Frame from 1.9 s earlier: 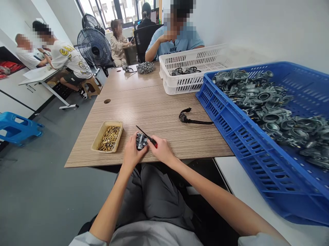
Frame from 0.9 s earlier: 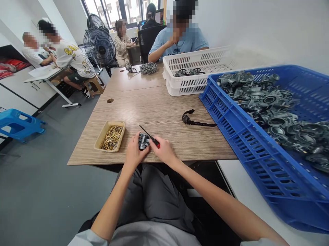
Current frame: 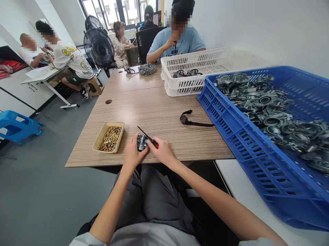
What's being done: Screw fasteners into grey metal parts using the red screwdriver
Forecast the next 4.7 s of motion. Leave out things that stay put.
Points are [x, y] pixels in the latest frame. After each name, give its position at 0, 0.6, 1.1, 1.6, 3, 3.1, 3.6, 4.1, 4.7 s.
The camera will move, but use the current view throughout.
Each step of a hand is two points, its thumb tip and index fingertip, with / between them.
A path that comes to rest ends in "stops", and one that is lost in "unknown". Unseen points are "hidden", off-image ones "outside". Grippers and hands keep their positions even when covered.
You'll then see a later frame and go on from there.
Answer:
red-handled screwdriver: [149, 137] [148, 138] [149, 139] [149, 138] [156, 136] [157, 135] [168, 134] [168, 141] [167, 141]
right hand: [148, 141]/[151, 146] [149, 142]/[150, 143] [149, 142]/[150, 143] [149, 142]/[150, 145] [159, 141]/[159, 137] [159, 140]/[159, 138] [170, 134]/[167, 138] [169, 139]/[168, 146] [168, 139]/[167, 144]

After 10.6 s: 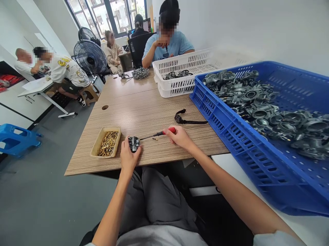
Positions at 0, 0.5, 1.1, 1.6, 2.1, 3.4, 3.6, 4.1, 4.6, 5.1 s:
right hand: [162, 130]/[168, 136] [164, 133]/[166, 131] [162, 130]/[167, 134] [162, 132]/[164, 130] [162, 129]/[166, 133] [162, 127]/[165, 129] [163, 127]/[165, 130] [163, 129]/[165, 130] [162, 131]/[164, 130] [164, 133]/[161, 132]

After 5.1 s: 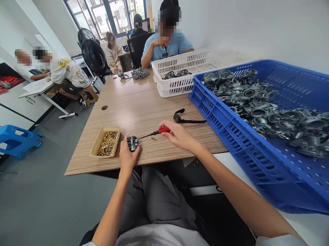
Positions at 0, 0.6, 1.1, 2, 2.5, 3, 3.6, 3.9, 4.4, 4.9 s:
red-handled screwdriver: [156, 133] [157, 132] [156, 133] [167, 132] [156, 144] stops
round grey metal part: [133, 143] [133, 143] [132, 143] [135, 144] [140, 147] stops
left hand: [138, 144]/[129, 135] [139, 144]/[129, 135] [138, 144]/[129, 135] [140, 145]/[131, 135] [144, 149]/[137, 135] stops
right hand: [162, 133]/[160, 131] [160, 127]/[164, 131] [160, 131]/[161, 131] [165, 120]/[172, 125] [147, 143]/[154, 150] [146, 144]/[149, 151] stops

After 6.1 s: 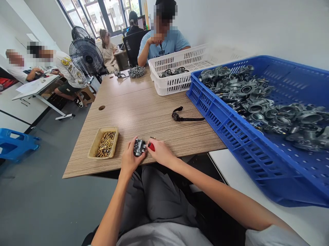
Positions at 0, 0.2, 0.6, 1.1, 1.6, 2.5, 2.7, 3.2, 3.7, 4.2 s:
red-handled screwdriver: [154, 148] [154, 149] [163, 152] [155, 144] [154, 146] [169, 131] [169, 125] [158, 128] [156, 131] [154, 132]
round grey metal part: [139, 147] [139, 147] [139, 148] [139, 147] [139, 147] [136, 144] [134, 143] [132, 143] stops
left hand: [144, 150]/[137, 137] [144, 151]/[139, 137] [144, 152]/[140, 138] [146, 151]/[138, 138] [144, 150]/[137, 137] [143, 148]/[134, 137] [141, 146]/[133, 136] [138, 144]/[129, 136] stops
right hand: [147, 147]/[147, 148] [149, 149]/[148, 149] [151, 151]/[148, 149] [147, 143]/[152, 150] [146, 147]/[148, 150] [158, 118]/[161, 128] [166, 110]/[168, 123] [158, 129]/[161, 128] [156, 130]/[160, 131] [156, 133]/[158, 131]

